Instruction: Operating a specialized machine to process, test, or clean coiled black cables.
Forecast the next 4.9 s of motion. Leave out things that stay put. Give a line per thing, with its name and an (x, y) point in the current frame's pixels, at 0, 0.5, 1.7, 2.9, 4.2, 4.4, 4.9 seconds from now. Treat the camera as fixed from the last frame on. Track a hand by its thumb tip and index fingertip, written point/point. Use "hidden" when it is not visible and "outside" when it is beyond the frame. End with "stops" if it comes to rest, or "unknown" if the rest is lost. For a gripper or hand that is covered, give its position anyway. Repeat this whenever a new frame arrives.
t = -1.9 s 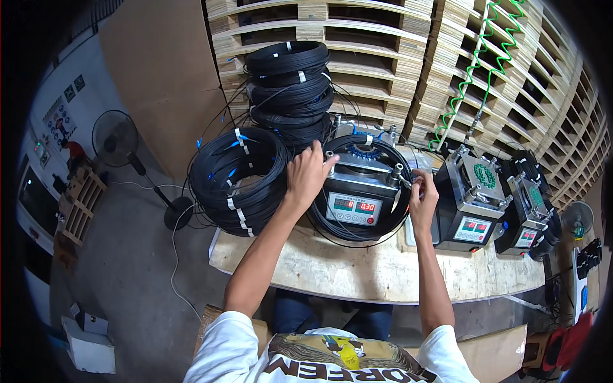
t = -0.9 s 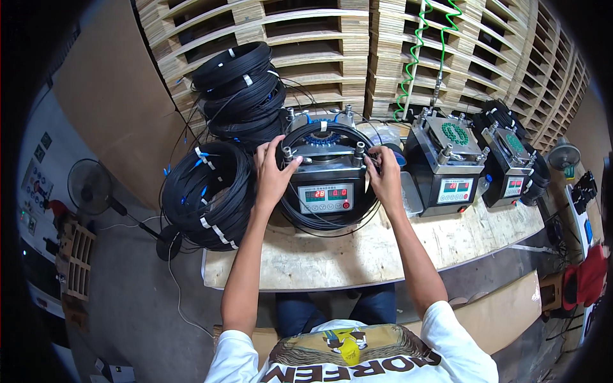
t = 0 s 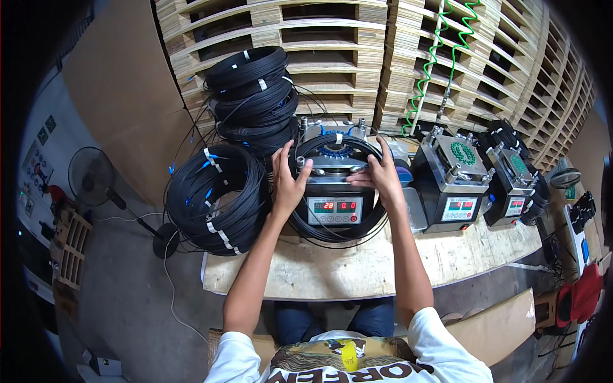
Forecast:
left hand: (312, 161)/(294, 142) (316, 124)/(313, 117) (326, 138)/(325, 133) (329, 132)/(321, 134) (280, 121)/(287, 117) (281, 115)/(282, 110) (324, 155)/(311, 140)
right hand: (373, 153)/(380, 138) (366, 119)/(363, 114) (353, 140)/(355, 135) (346, 131)/(356, 132) (396, 119)/(391, 123) (398, 116)/(391, 104) (354, 148)/(365, 146)

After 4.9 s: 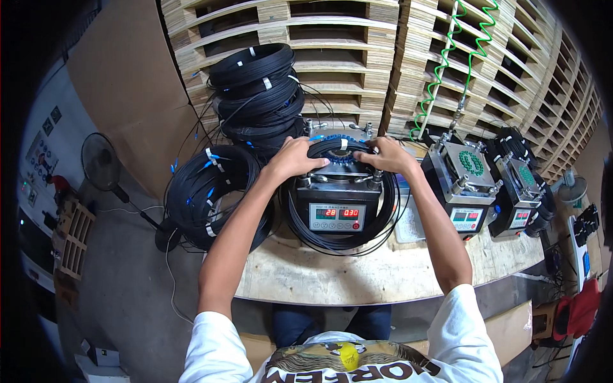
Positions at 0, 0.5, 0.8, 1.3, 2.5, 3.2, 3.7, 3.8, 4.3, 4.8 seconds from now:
black cable coil with blue connectors: (341, 194) (342, 191) (341, 173) (340, 279) (328, 292) stops
square metal fixture plate with blue ring: (338, 152) (338, 152) (338, 152) (338, 152) (338, 152) (338, 152) (348, 139) (331, 130) (317, 117) (309, 114)
left hand: (329, 160)/(316, 143) (321, 148)/(319, 130) (314, 130)/(310, 113) (326, 236)/(322, 221) (316, 254)/(302, 251) (306, 156)/(304, 156) (327, 150)/(323, 133) (318, 152)/(315, 128) (310, 141)/(304, 143) (310, 143)/(308, 138)
right hand: (360, 153)/(371, 151) (365, 155)/(366, 137) (375, 128)/(374, 120) (364, 236)/(369, 224) (350, 252)/(348, 239) (373, 184)/(368, 187) (374, 127)/(374, 134) (368, 113)/(371, 123) (343, 86)/(339, 96) (338, 92)/(327, 92)

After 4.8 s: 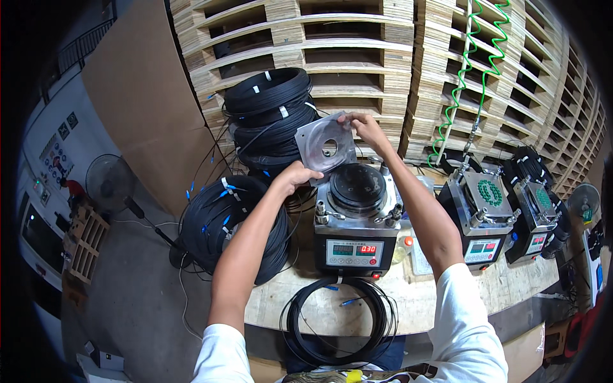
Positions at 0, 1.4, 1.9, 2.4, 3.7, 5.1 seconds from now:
metal spray gun on green hose: (469, 142) (469, 142) (469, 142) (469, 138) (418, 160) (403, 191)
left hand: (326, 174)/(324, 168) (326, 179)/(323, 170) (314, 177)/(315, 171) (307, 178)/(302, 184) (314, 169)/(311, 172) (323, 166)/(320, 177)
right hand: (355, 121)/(343, 120) (354, 126)/(342, 121) (391, 134)/(378, 125) (472, 133)/(471, 130) (419, 140)/(415, 133) (399, 178)/(396, 182)

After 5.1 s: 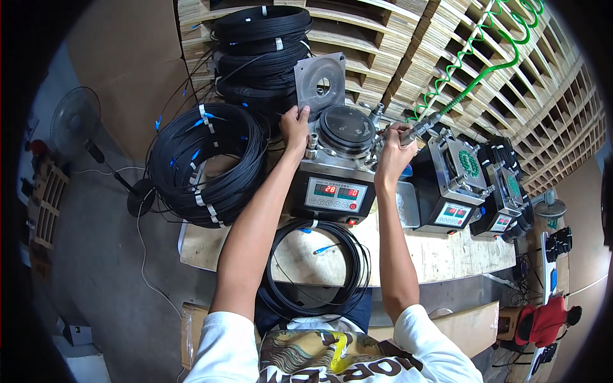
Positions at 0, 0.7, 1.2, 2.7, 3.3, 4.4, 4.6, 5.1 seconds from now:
metal spray gun on green hose: (400, 139) (345, 123) (339, 104) (426, 149) (421, 159) (388, 132) (402, 128) (417, 127)
round dark polishing pad: (347, 126) (347, 126) (347, 126) (354, 128) (353, 119) (337, 97) (336, 98) (354, 127)
left hand: (310, 105)/(305, 115) (311, 110)/(310, 116) (310, 109)/(308, 117) (362, 138)/(358, 110) (358, 140)/(374, 135) (336, 122)/(350, 90) (337, 121)/(351, 89) (350, 134)/(373, 121)
right hand: (394, 127)/(391, 130) (348, 113)/(345, 116) (342, 91)/(341, 91) (430, 134)/(430, 131) (413, 146)/(411, 143) (380, 123)/(377, 123) (397, 116)/(393, 117) (414, 114)/(411, 110)

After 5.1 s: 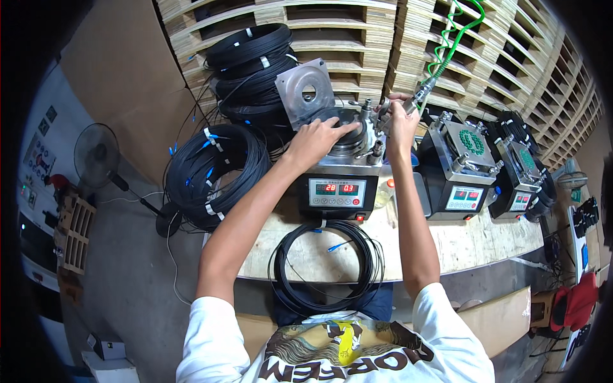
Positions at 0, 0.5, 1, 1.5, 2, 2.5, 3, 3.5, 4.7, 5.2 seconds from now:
metal spray gun on green hose: (395, 113) (420, 128) (455, 108) (455, 93) (457, 105) (454, 102) (450, 97) stops
small bottle with orange cap: (385, 192) (385, 192) (385, 192) (385, 192) (385, 192) (385, 192) (409, 144) (356, 123) (349, 109) (400, 148)
left hand: (339, 133)/(358, 117) (342, 138)/(346, 130) (318, 111)/(321, 111) (287, 115)/(282, 109) (291, 118)/(290, 123) (294, 114)/(292, 116) (298, 116)/(292, 121) (305, 116)/(298, 122) (307, 116)/(302, 123) (304, 115)/(295, 123)
right hand: (396, 102)/(392, 99) (420, 115)/(420, 111) (444, 97)/(447, 105) (457, 88)/(460, 87) (456, 100)/(453, 95) (396, 193)/(397, 175) (398, 157)/(409, 141) (371, 127)/(364, 111) (367, 114)/(355, 98) (398, 151)/(407, 136)

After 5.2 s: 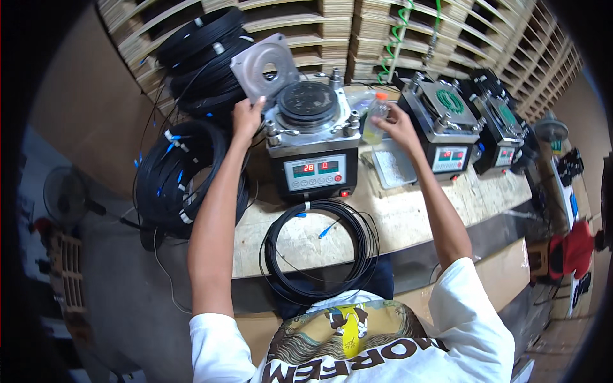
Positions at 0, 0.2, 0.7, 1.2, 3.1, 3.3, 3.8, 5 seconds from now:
square metal fixture plate with blue ring: (265, 69) (266, 72) (266, 73) (270, 74) (307, 105) stops
small bottle with orange cap: (376, 118) (372, 148) (366, 164) stops
left hand: (270, 99)/(262, 109) (264, 99)/(258, 107) (266, 99)/(260, 107) (274, 107)/(271, 108) (281, 110)/(278, 107) (281, 112)/(274, 105) (278, 202)/(278, 191) (271, 220)/(269, 209)
right hand: (374, 121)/(381, 105) (366, 153)/(376, 135) (358, 119)/(362, 105) (250, 49)/(264, 51) (336, 101)/(339, 95) (336, 101)/(339, 96) (367, 167)/(363, 160) (356, 199)/(352, 193)

